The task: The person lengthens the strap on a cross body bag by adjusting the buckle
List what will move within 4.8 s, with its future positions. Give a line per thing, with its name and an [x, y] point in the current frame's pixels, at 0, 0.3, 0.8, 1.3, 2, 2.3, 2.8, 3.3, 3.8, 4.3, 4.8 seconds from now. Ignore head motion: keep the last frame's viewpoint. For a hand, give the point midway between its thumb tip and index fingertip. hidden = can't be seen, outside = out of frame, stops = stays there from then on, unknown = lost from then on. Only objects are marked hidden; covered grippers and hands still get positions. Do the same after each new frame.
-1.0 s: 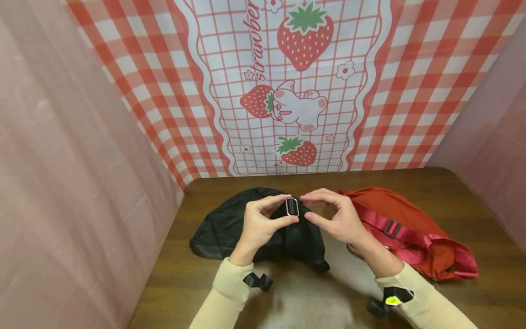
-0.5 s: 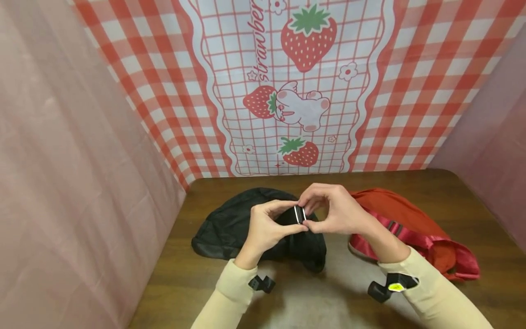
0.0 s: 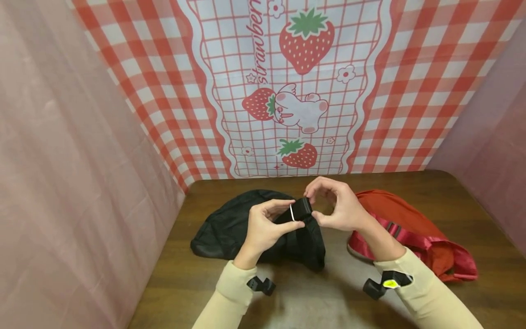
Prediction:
left hand: [303, 212] [304, 212] [297, 205] [295, 203] [295, 202] [298, 201] [298, 203] [298, 203] [297, 205] [301, 213] [307, 220]
right hand: [312, 207] [303, 207] [299, 211] [299, 221] [299, 215] [298, 216] [296, 217] [295, 220] [298, 215] [300, 214] [308, 220]

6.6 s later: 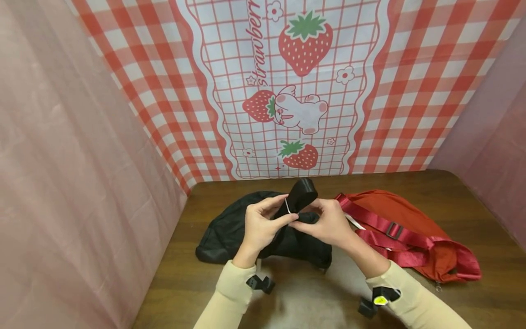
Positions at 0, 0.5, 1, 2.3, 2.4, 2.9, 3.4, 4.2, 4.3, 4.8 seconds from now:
left hand: [297, 203] [297, 201] [299, 200] [297, 201] [296, 201] [300, 202] [301, 203] [300, 206] [300, 207] [305, 214]

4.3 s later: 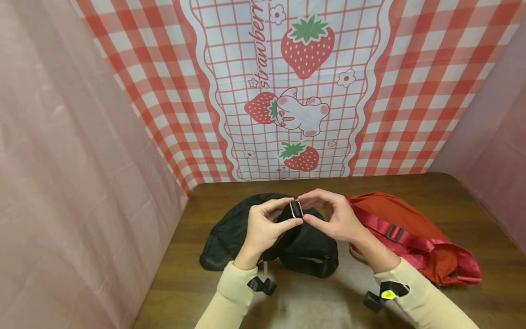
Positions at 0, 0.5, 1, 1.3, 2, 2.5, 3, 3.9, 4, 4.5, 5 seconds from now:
right hand: [305, 210] [307, 218] [312, 207] [303, 207] [304, 199] [297, 214] [296, 221] stops

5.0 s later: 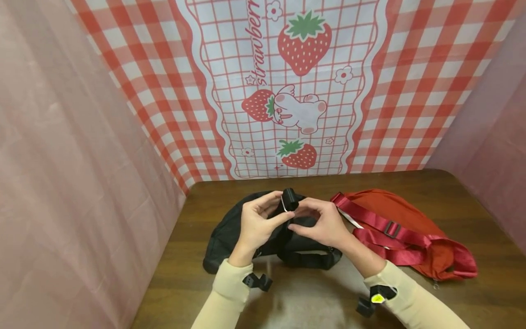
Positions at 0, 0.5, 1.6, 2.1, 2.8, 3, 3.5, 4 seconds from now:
left hand: [293, 201] [288, 201] [295, 211] [302, 217] [298, 212] [297, 212] [296, 211] [289, 203]
right hand: [294, 219] [303, 216] [298, 213] [304, 217] [300, 207] [301, 204] [302, 197] [290, 221]

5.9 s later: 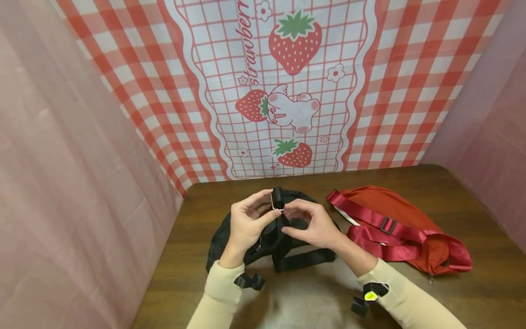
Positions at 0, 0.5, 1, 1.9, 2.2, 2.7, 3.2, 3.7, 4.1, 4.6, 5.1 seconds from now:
left hand: [281, 199] [274, 197] [291, 210] [293, 212] [293, 211] [292, 210] [283, 201] [281, 201] [283, 203] [277, 201] [278, 203]
right hand: [287, 220] [294, 221] [294, 210] [298, 204] [293, 205] [294, 195] [290, 213] [290, 222] [290, 222] [294, 223] [298, 218]

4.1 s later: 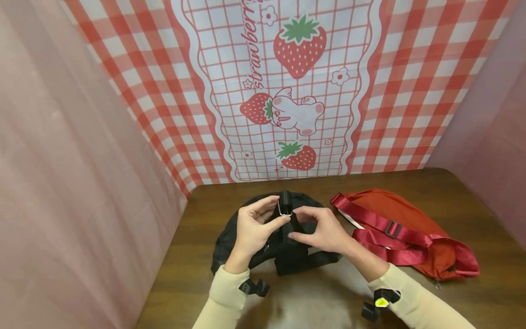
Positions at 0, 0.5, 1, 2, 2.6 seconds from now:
left hand: [287, 205] [281, 203] [282, 205] [284, 233] [255, 251]
right hand: [294, 224] [297, 225] [301, 221] [341, 199] [367, 203]

